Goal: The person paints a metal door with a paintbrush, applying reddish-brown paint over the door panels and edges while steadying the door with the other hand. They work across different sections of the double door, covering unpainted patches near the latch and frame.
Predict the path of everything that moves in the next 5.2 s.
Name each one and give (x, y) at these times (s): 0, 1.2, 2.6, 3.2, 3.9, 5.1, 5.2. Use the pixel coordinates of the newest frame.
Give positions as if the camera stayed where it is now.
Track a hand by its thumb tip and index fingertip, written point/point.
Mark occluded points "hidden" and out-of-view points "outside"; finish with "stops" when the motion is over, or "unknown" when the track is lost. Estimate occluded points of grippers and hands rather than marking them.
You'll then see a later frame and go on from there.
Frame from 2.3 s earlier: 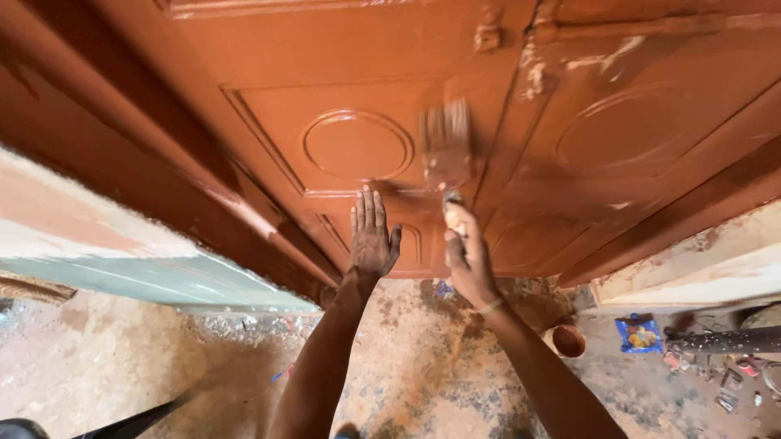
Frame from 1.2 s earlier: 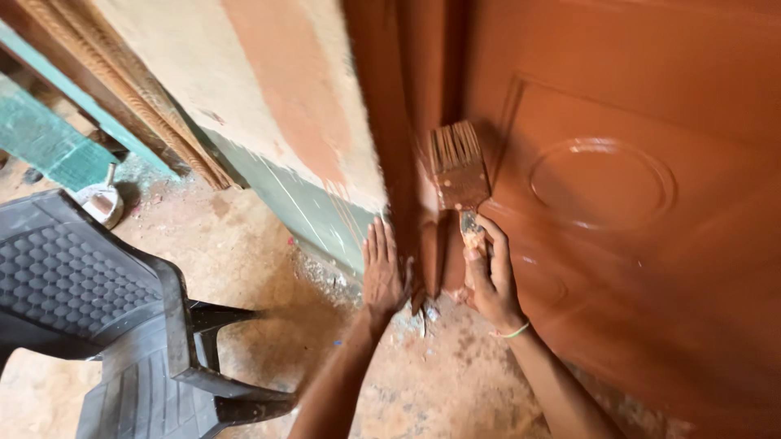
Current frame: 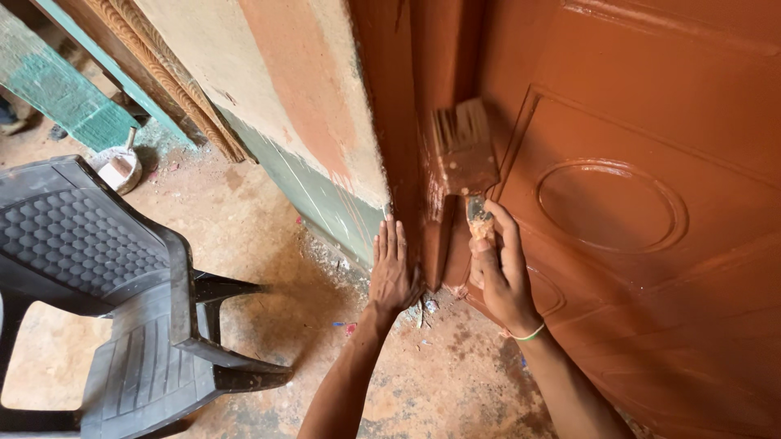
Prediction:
wide paintbrush: (470, 174) (449, 189) (449, 263) (472, 149) (452, 207) (466, 182) (462, 212)
left hand: (417, 257)/(395, 222) (414, 254)/(389, 222) (421, 260)/(399, 227) (420, 260)/(397, 228) (416, 265)/(392, 235) (423, 243)/(401, 207) (422, 245)/(399, 207)
right hand: (481, 246)/(485, 208) (459, 246)/(464, 213) (458, 294)/(453, 265) (494, 229)/(495, 188) (462, 266)/(463, 234) (466, 224)/(472, 193) (456, 236)/(465, 207)

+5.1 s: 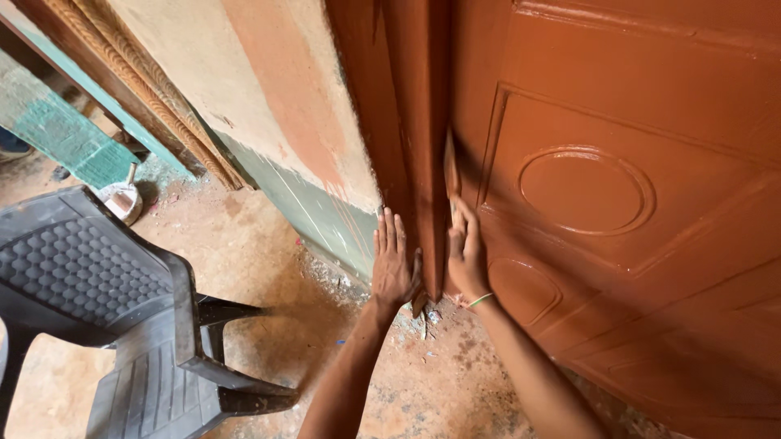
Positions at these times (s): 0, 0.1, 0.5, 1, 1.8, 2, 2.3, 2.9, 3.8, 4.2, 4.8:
wide paintbrush: (453, 180) (453, 212) (464, 216) (455, 233) (504, 200) (482, 270) (472, 242) (462, 295) (469, 288) (485, 269) (764, 312)
left hand: (418, 247)/(394, 213) (417, 248)/(393, 214) (418, 250)/(396, 216) (431, 252)/(407, 218) (434, 262)/(413, 227) (439, 263)/(420, 230) (436, 264)/(418, 230) (427, 284)/(410, 252) (437, 283)/(419, 249) (439, 271)/(423, 236) (544, 264)/(535, 211)
right hand: (456, 220)/(459, 190) (449, 235)/(454, 207) (465, 235)/(463, 213) (457, 250)/(455, 226) (504, 257)/(504, 229) (487, 295)/(486, 277) (477, 286)/(476, 263) (452, 291)/(455, 286) (459, 289)/(467, 273) (486, 290)/(483, 277) (720, 384)/(730, 352)

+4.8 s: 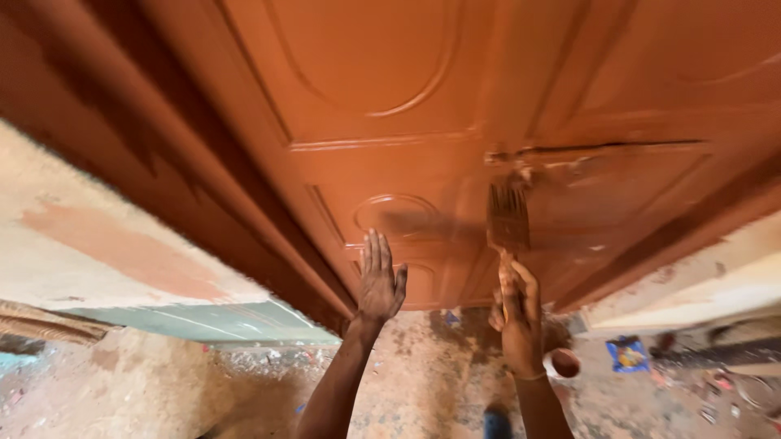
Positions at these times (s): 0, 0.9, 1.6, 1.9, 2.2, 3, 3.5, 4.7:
wide paintbrush: (509, 237) (458, 200) (544, 239) (526, 205) (518, 215) (569, 202) (495, 236) (625, 302)
left hand: (405, 265)/(381, 234) (404, 234)/(376, 198) (461, 225)/(436, 186) (492, 204)/(470, 162) (485, 188)/(467, 151) (483, 199)/(473, 161) (484, 198)/(471, 161) (477, 194)/(457, 161)
right hand: (509, 286)/(509, 264) (461, 236)/(455, 209) (531, 266)/(539, 244) (525, 236)/(527, 217) (530, 254)/(523, 234) (550, 238)/(569, 207) (479, 264)/(480, 233) (619, 335)/(627, 314)

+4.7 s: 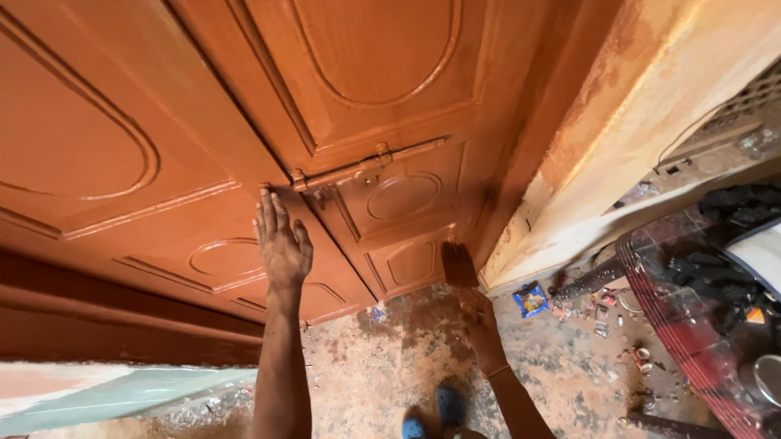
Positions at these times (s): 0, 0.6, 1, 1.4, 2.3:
wide paintbrush: (461, 273) (495, 173) (478, 232) (478, 212) (472, 241)
left hand: (298, 219)/(274, 194) (388, 249)/(358, 225) (447, 249)/(423, 227) (436, 253)/(414, 232) (413, 255)/(393, 238)
right hand: (459, 304)/(466, 282) (490, 225)/(498, 198) (470, 249)/(474, 223) (483, 243)/(480, 219) (471, 263)/(477, 246)

